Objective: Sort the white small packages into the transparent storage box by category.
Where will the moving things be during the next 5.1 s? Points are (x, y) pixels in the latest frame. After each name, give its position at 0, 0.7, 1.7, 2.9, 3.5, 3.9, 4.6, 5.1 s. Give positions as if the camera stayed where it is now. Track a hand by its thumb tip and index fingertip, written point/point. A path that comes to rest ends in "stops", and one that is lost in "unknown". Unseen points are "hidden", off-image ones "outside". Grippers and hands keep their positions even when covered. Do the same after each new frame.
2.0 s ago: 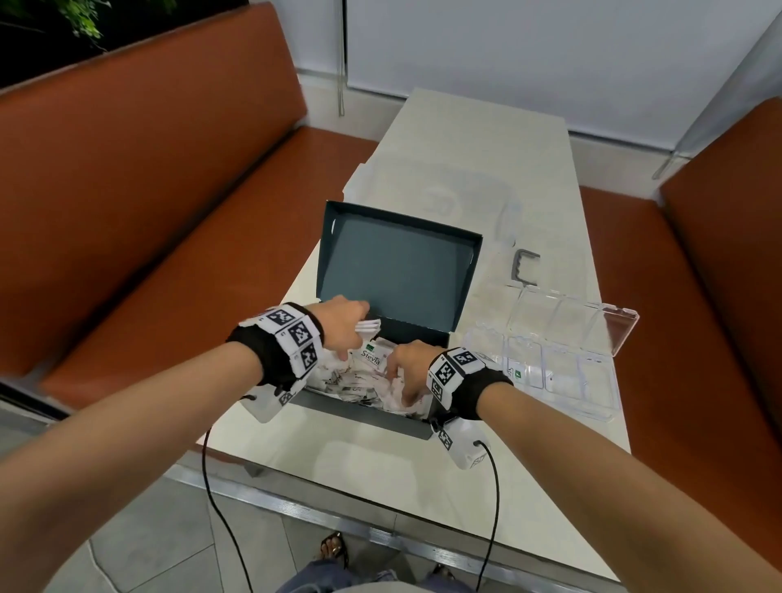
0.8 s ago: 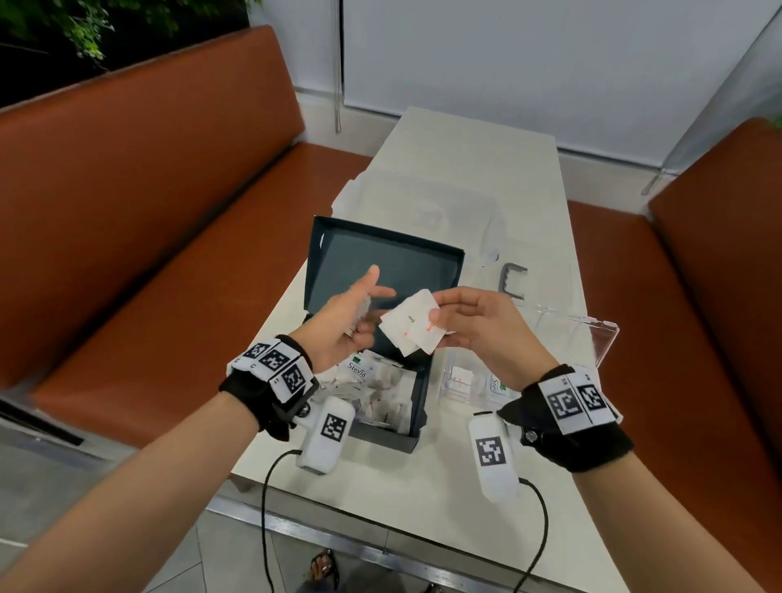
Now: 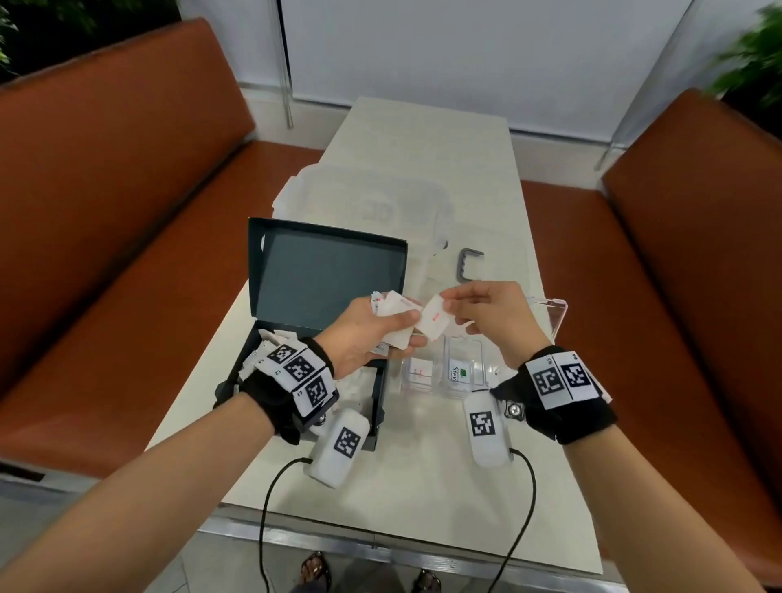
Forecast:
bunch of white sachets: (393, 313) (360, 324) (400, 323) (465, 313) (468, 314) (468, 316) (478, 328) (439, 312)
white sachet with red print: (434, 317) (418, 364) stops
small white sachet: hidden hidden hidden (558, 333) (533, 373) (528, 382) (538, 380) (538, 380)
left hand: (419, 317)/(421, 309) (382, 319)/(382, 315) (414, 333)/(418, 312) (482, 316)/(486, 313) (485, 322)/(490, 318) (485, 322)/(491, 319) (482, 333)/(503, 318) (468, 319)/(470, 308)
right hand: (446, 305)/(443, 298) (430, 347)/(419, 348) (414, 298)/(408, 271) (561, 328)/(549, 330) (541, 368)/(525, 361) (531, 378)/(524, 371) (502, 312)/(495, 300) (495, 303)/(492, 302)

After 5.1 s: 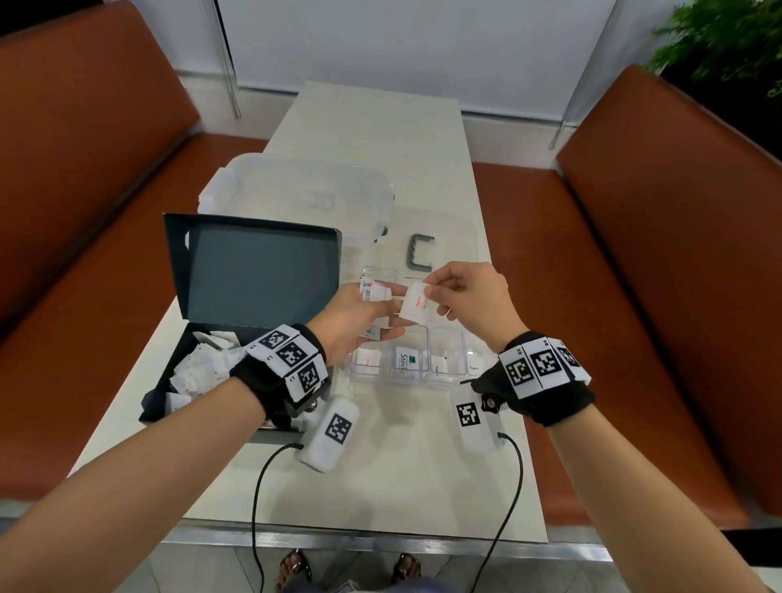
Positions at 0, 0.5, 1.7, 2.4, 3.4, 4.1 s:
bunch of white sachets: (375, 301) (318, 303) (320, 313) (308, 316) (385, 309) (387, 313)
white sachet with red print: (415, 302) (366, 351) (363, 360) hidden hidden hidden
white sachet with red print: hidden hidden (370, 306) (365, 354) stops
left hand: (404, 305)/(407, 294) (341, 306)/(350, 297) (342, 311)/(351, 309) (327, 306)/(338, 306) (388, 308)/(386, 293) (386, 306)/(386, 302)
right hand: (430, 287)/(427, 286) (376, 334)/(367, 333) (386, 297)/(382, 294) (375, 345)/(379, 341) (384, 329)/(386, 306) (434, 327)/(418, 325)

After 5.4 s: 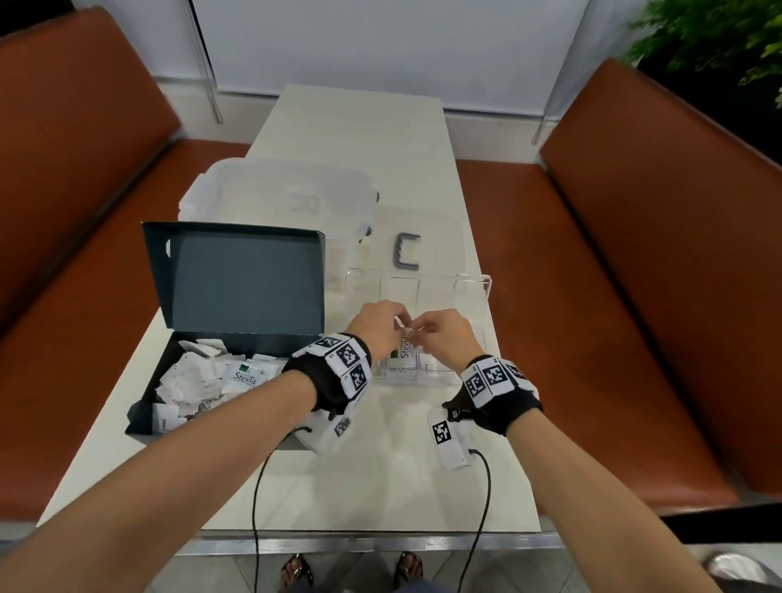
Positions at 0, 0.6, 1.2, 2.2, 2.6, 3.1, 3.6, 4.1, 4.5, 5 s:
handful of white sachets: hidden hidden hidden hidden hidden hidden hidden (198, 324) (210, 308) (285, 310)
small stack of white sachets: hidden hidden hidden hidden hidden hidden hidden (258, 331) (254, 307) (305, 297)
left hand: (406, 328)/(411, 323) (392, 331)/(400, 335) (384, 340)/(388, 347) (256, 318)/(266, 309) (214, 369)/(225, 358) (231, 397)/(236, 370) (224, 357)/(233, 361) (193, 325)/(205, 326) (214, 305)/(238, 282) (297, 287)/(312, 290)
right hand: (407, 331)/(407, 333) (433, 341)/(421, 340) (428, 358)/(420, 352) (285, 311)/(276, 310) (253, 373)/(246, 360) (256, 409)/(259, 372) (273, 367)/(269, 364) (252, 337)/(243, 323) (256, 306)/(254, 292) (303, 312)/(319, 301)

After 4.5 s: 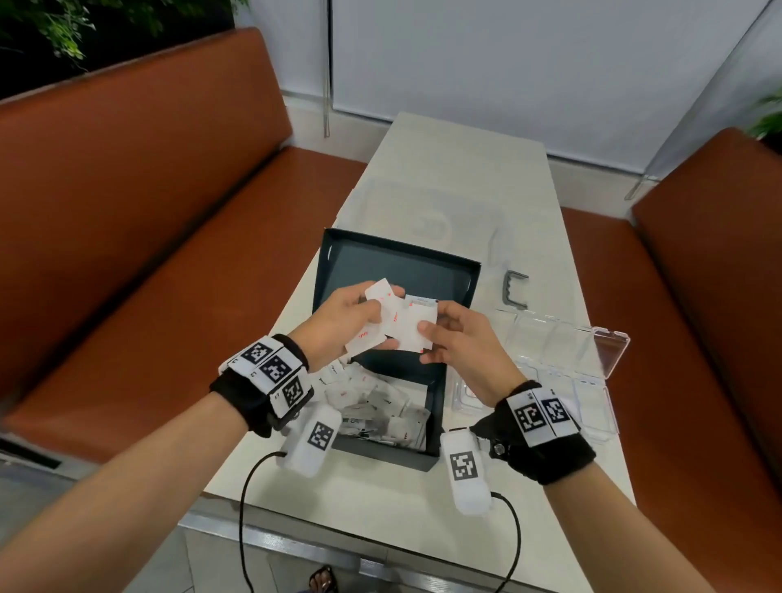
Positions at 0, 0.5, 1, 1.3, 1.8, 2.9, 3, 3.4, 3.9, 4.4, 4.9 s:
handful of white sachets: (374, 317) (441, 333) (444, 337) (451, 344) (459, 327) (446, 335) (443, 335) (440, 337) (443, 336) (455, 345) (476, 346)
small stack of white sachets: (415, 324) (462, 324) hidden hidden hidden hidden hidden hidden hidden hidden hidden
pair of white sachets with red print: hidden hidden (514, 330) (526, 330) (520, 337) (486, 383) (484, 387) (474, 384) (476, 386) (486, 394) (486, 394)
white and green Stevia sachet: hidden hidden hidden hidden hidden hidden hidden hidden hidden (476, 339) (531, 327)
left hand: (379, 315)/(402, 298) (457, 313)/(468, 318) (458, 312)/(457, 317) (481, 323)/(483, 330) (488, 335)/(483, 332) (467, 347)/(469, 345) (465, 348)/(466, 346) (463, 348)/(464, 345) (465, 348)/(466, 345) (471, 291)/(487, 333) (515, 307)/(515, 334)
right hand: (420, 324)/(416, 310) (461, 339)/(475, 330) (499, 343)/(508, 338) (514, 342)/(518, 333) (522, 353)/(529, 328) (487, 360)/(478, 359) (488, 362)/(479, 363) (464, 386)/(474, 372) (461, 391)/(473, 376) (491, 320)/(491, 304) (540, 324)/(537, 319)

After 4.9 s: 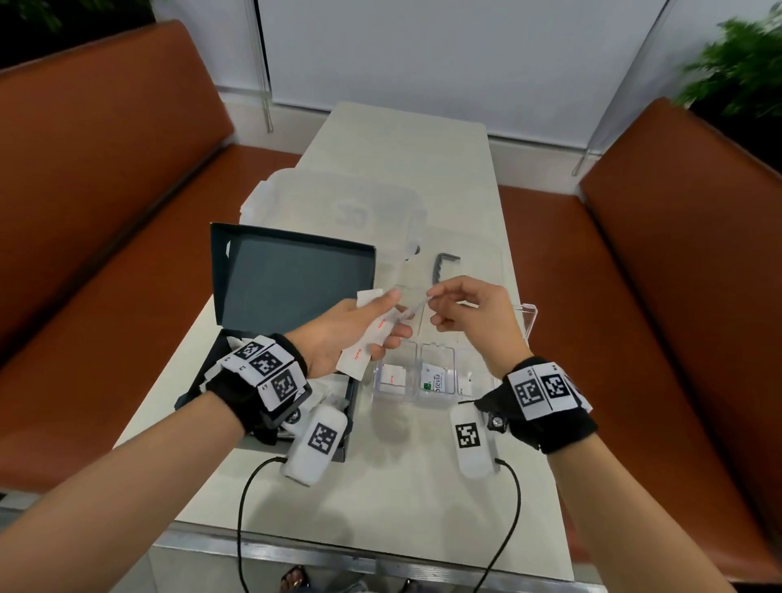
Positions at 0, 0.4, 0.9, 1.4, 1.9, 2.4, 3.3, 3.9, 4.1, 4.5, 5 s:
handful of white sachets: (369, 330) (387, 319) (374, 319) (366, 318) (370, 345) (376, 345) (384, 325) (368, 322) (371, 322) (346, 315) (339, 316)
white and green Stevia sachet: (413, 306) (437, 315) (435, 361) (430, 376) (436, 380) (436, 380) (436, 380) (436, 380) (436, 380) (436, 380) hidden
white sachet with red print: hidden hidden hidden hidden hidden hidden (415, 345) (414, 331) (411, 333) (408, 341) (394, 373)
white sachet with red print: hidden hidden hidden hidden hidden hidden (397, 319) (396, 308) (399, 309) (376, 305) (370, 306)
left hand: (401, 288)/(411, 315) (426, 324)/(423, 319) (400, 335)/(402, 337) (391, 331)/(393, 333) (383, 292)/(407, 323) (393, 321)/(410, 324) (404, 333)/(403, 333) (398, 319)/(398, 324) (401, 323)/(397, 331) (373, 313)/(374, 317) (367, 313)/(369, 317)
right hand: (434, 302)/(430, 297) (461, 301)/(450, 303) (451, 345)/(440, 346) (444, 363)/(438, 353) (423, 324)/(418, 314) (420, 309)/(427, 307) (416, 322)/(414, 309) (423, 320)/(428, 319) (417, 317)/(423, 321) (418, 326)/(417, 326) (405, 354)/(402, 357)

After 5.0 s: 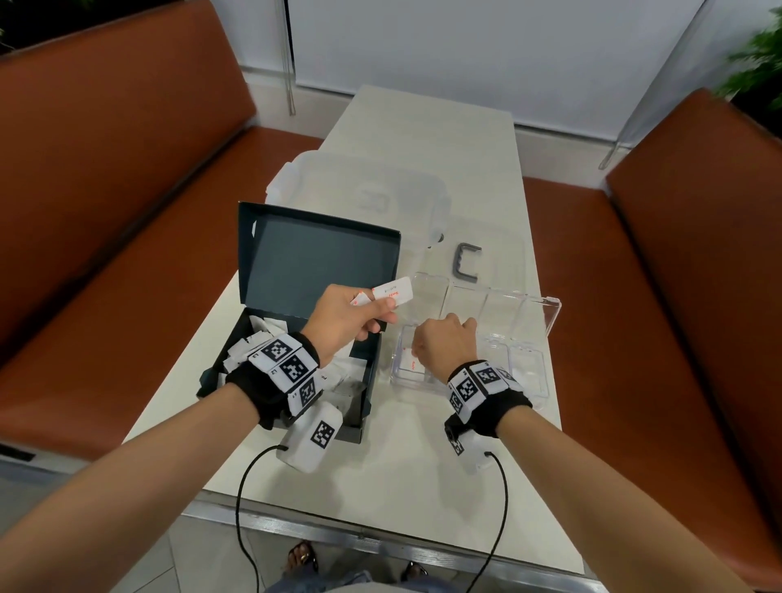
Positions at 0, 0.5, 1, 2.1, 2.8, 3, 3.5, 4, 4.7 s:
handful of white sachets: (362, 300) (360, 300) (361, 298) (361, 302) (359, 305) (357, 306) (358, 325) (404, 300) (412, 307)
white sachet with red print: (393, 291) (392, 291) (393, 289) (413, 358) (412, 354) (411, 355) (418, 362) stops
left hand: (390, 299)/(391, 303) (389, 298)/(391, 301) (390, 296)/(392, 299) (389, 299)/(391, 311) (389, 303)/(392, 315) (385, 304)/(388, 315) (372, 272)/(392, 298) (402, 271)/(428, 267) (406, 280)/(428, 285)
right hand: (424, 342)/(421, 345) (406, 363)/(408, 347) (401, 355)/(413, 353) (426, 344)/(417, 343) (399, 354)/(406, 345) (397, 354)/(405, 352) (410, 309)/(402, 314) (406, 304)/(427, 291) (428, 303)/(420, 303)

